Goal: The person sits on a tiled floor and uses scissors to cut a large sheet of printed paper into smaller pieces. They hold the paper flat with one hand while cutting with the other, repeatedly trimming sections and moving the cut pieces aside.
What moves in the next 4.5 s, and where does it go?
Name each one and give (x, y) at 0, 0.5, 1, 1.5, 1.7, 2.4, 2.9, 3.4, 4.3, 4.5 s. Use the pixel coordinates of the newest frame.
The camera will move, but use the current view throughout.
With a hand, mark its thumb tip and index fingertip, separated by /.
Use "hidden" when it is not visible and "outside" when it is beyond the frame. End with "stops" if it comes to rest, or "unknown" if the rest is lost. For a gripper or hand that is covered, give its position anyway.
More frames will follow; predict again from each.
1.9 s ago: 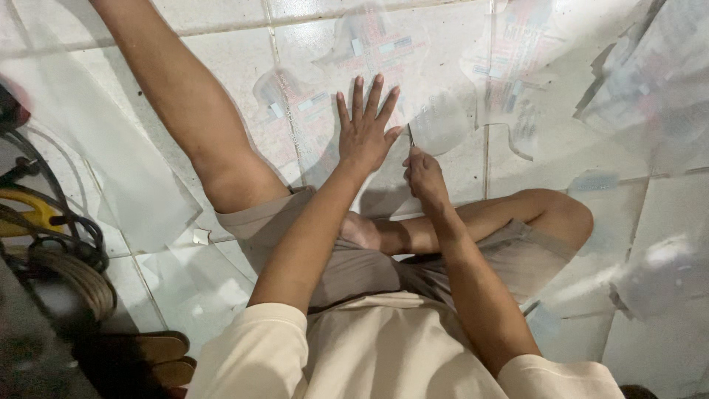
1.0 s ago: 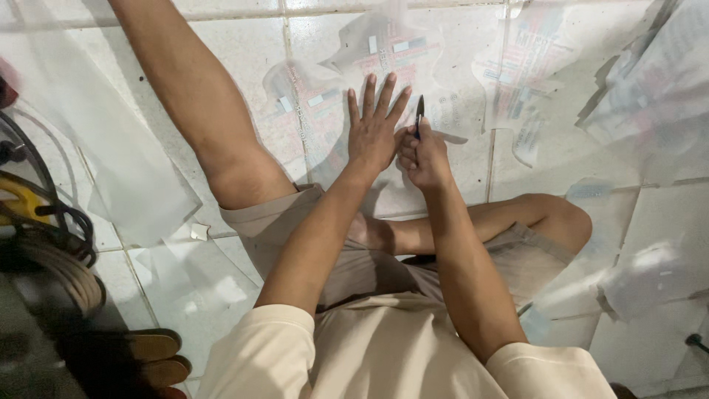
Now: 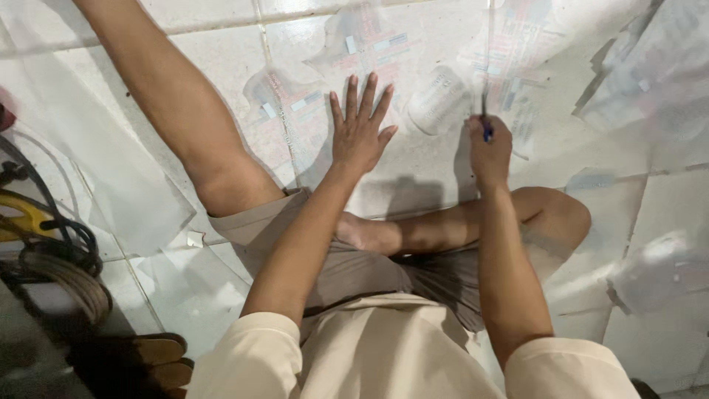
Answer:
small blue-handled scissors: (485, 120) (553, 130) (577, 360) (591, 225) (540, 148) (521, 149) (456, 162) (469, 138) (471, 113) (470, 111)
translucent printed cutout: (516, 53) (516, 53) (516, 53) (516, 53) (516, 53) (448, 58) stops
rounded blue-printed offcut: (439, 100) (502, 125) (538, 327) (533, 324) stops
left hand: (396, 128)/(391, 88) (399, 155)/(400, 117) (391, 181)/(394, 146) (386, 187)/(387, 153) (377, 182)/(374, 150) (448, 120)/(455, 85) (455, 113)/(469, 77) stops
right hand: (477, 121)/(472, 121) (535, 137)/(538, 142) (559, 350)/(562, 352) (590, 221)/(580, 222) (537, 141)/(538, 150) (508, 145)/(507, 146) (460, 164)/(443, 167) (475, 144)/(460, 155) (475, 122)/(459, 135) (472, 119)/(457, 132)

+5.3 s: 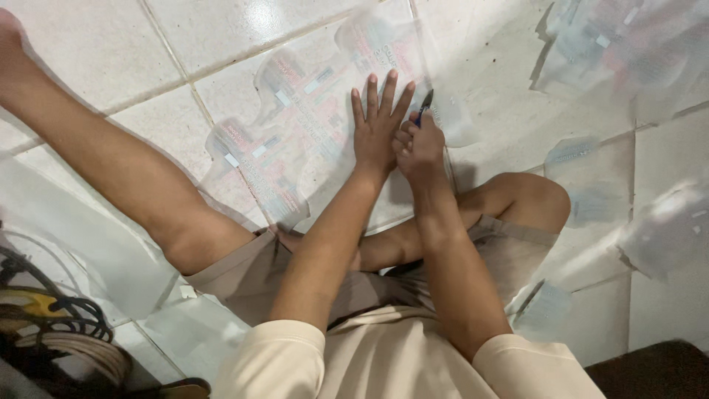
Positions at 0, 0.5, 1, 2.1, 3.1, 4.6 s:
small blue-handled scissors: (424, 109) (457, 98) (553, 124) (627, 227) (380, 133) outside
translucent printed cutout: (251, 162) (251, 162) (251, 162) (247, 164) (307, 125) outside
translucent printed cutout: (304, 100) (304, 100) (304, 100) (304, 100) (312, 116) outside
translucent printed cutout: (382, 64) (382, 64) (382, 64) (382, 64) (336, 96) outside
narrow blue-printed offcut: (452, 117) (474, 126) (482, 124) hidden hidden hidden
left hand: (418, 113)/(413, 84) (419, 127)/(414, 83) (394, 161)/(377, 117) (306, 215)/(274, 190) (284, 167)/(251, 144) (407, 222)/(395, 190)
right hand: (426, 107)/(413, 117) (456, 95)/(439, 102) (544, 131)/(541, 132) (620, 225)/(606, 218) (359, 144)/(371, 134) outside

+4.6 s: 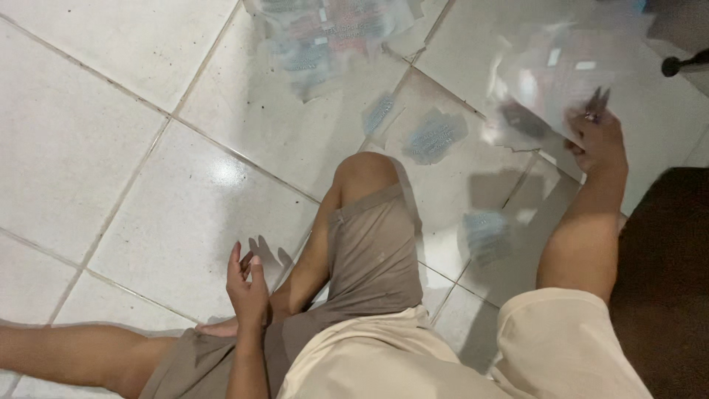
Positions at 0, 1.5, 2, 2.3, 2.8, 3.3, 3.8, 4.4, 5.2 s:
small blue-handled scissors: (595, 107) (291, 40) (261, 215) (286, 259) (286, 197) (266, 207) (268, 200) (247, 190) (224, 191)
large translucent printed sheet: hidden outside (282, 69) (253, 112) (181, 173) (165, 196) stops
left hand: (253, 260)/(236, 243) (233, 212)/(232, 202) (171, 131)/(161, 133) (186, 129)/(172, 136) (138, 242)/(149, 244) (178, 257)/(190, 270) (212, 186)/(193, 166) (224, 190)/(198, 168) (229, 194)/(194, 168)
right hand: (573, 110)/(579, 107) (283, 37)/(282, 39) (266, 205)/(257, 202) (286, 252)/(281, 252) (288, 203)/(282, 187) (273, 212)/(273, 208) (268, 197)/(267, 211) (253, 190)/(256, 206) (229, 192)/(239, 206)

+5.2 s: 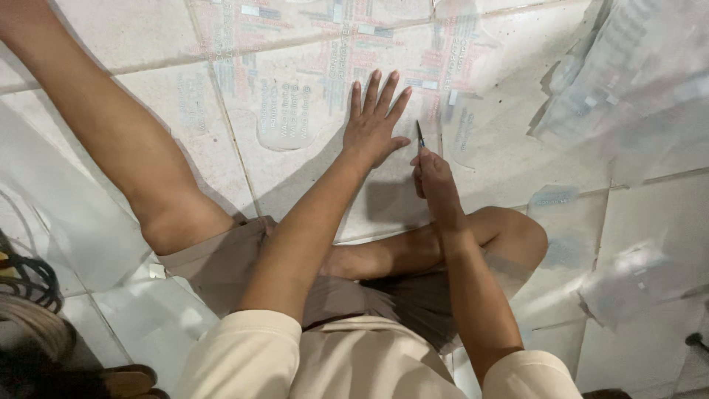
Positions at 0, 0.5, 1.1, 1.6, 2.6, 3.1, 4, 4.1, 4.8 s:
small blue-handled scissors: (420, 141) (423, 121) (421, 102) (393, 91) (394, 74) (392, 78) (416, 17) (422, 2) (339, 156)
large translucent printed sheet: (332, 64) (332, 64) (332, 64) (332, 64) (316, 54) (282, 48) (282, 48) (282, 48) (287, 69)
translucent printed sheet section: hidden hidden hidden hidden hidden (449, 45) (449, 45) (474, 39) (496, 40)
left hand: (408, 140)/(409, 87) (408, 140)/(404, 83) (410, 141)/(381, 71) (401, 130)/(374, 68) (381, 136)/(371, 68) (388, 66)/(402, 31) (392, 64)/(401, 25) (386, 58)/(395, 14) (316, 123)/(304, 81)
right hand: (424, 148)/(416, 166) (431, 125)/(421, 145) (431, 108)/(442, 127) (397, 95)/(391, 121) (401, 79)/(384, 89) (398, 83)/(379, 95) (424, 27)/(414, 48) (431, 13)/(417, 39) (343, 162)/(338, 185)

